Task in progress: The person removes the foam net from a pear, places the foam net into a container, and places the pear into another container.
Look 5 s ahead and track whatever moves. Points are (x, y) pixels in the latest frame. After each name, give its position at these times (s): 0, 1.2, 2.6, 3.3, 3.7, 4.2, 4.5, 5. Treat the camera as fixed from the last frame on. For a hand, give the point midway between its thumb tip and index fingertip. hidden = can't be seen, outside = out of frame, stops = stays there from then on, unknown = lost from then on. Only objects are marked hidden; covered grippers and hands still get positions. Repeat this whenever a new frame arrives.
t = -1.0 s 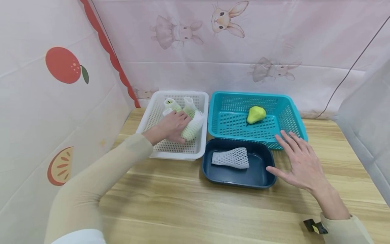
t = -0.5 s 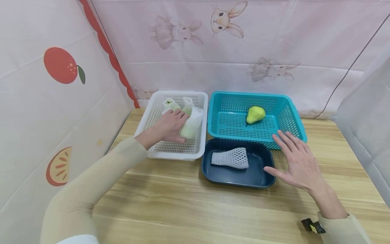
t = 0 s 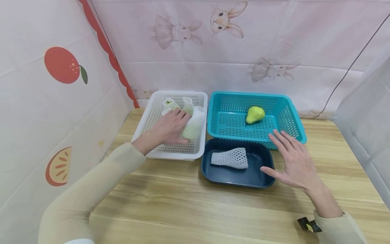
green pear: (193, 127) (209, 142) (223, 154) (225, 156) (228, 157) (230, 158) (234, 160) (235, 161)
white foam net sleeve: (194, 123) (211, 138) (224, 150) (226, 151) (228, 152) (228, 153) (228, 157) (228, 160)
left hand: (188, 129) (203, 144) (217, 156) (219, 158) stops
right hand: (262, 151) (248, 153) (233, 155) (231, 158) (231, 158) (228, 159) (229, 160) (232, 161)

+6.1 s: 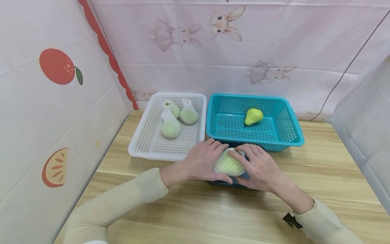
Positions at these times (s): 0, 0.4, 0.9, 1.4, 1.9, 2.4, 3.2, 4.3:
green pear: (230, 163) (229, 164) (229, 165) (229, 164) (229, 164) (229, 164) (232, 164) (240, 161)
right hand: (229, 164) (229, 166) (226, 167) (230, 166) (236, 162) (232, 165) (231, 165) (238, 160)

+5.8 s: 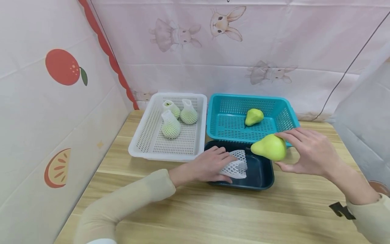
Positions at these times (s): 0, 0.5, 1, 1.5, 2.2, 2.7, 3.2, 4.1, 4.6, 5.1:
green pear: (271, 148) (272, 144) (270, 138) (271, 133) (269, 128) (267, 126) (264, 127) (264, 131) (264, 132) (264, 135)
left hand: (232, 171) (232, 174) (227, 169) (214, 164) (202, 160) (198, 156) unknown
right hand: (273, 149) (274, 145) (272, 138) (273, 133) (270, 128) (267, 127) (264, 127) (264, 131) (266, 126) (267, 127)

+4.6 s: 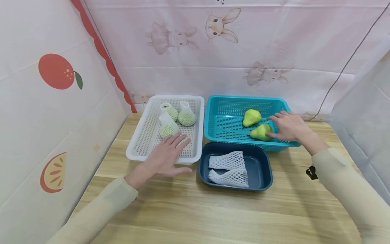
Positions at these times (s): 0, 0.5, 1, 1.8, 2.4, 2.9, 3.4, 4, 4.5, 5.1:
pear wrapped in white foam net: (168, 127) (168, 127) (168, 127) (168, 127) (168, 127) (168, 127) (170, 129) (176, 128) (182, 130) (181, 131)
left hand: (188, 154) (180, 148) (173, 142) (163, 132) (160, 130) (160, 130) (163, 130) (172, 130) (175, 133) (174, 132)
right hand: (264, 127) (264, 127) (264, 135) (263, 148) (264, 151) (264, 152) stops

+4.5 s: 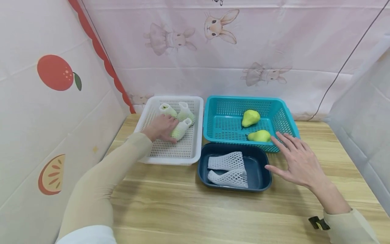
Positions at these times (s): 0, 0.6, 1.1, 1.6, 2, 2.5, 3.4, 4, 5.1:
pear wrapped in white foam net: (180, 129) (180, 130) (176, 128) (178, 126) (179, 126) (185, 132) (195, 169) (202, 194) (209, 210)
left hand: (174, 133) (173, 133) (169, 129) (171, 128) (171, 129) (177, 134) (193, 168) (200, 192) (207, 208)

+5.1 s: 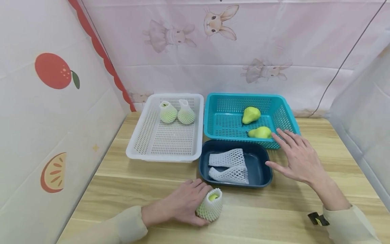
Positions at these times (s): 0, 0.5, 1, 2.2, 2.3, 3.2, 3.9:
pear wrapped in white foam net: (210, 206) (211, 206) (212, 205) (212, 199) (213, 197) (214, 171) (220, 164)
left hand: (208, 205) (209, 205) (209, 205) (210, 198) (210, 197) (213, 173) (219, 166)
right hand: (266, 149) (265, 150) (266, 150) (263, 150) (262, 151) (243, 164) (230, 163)

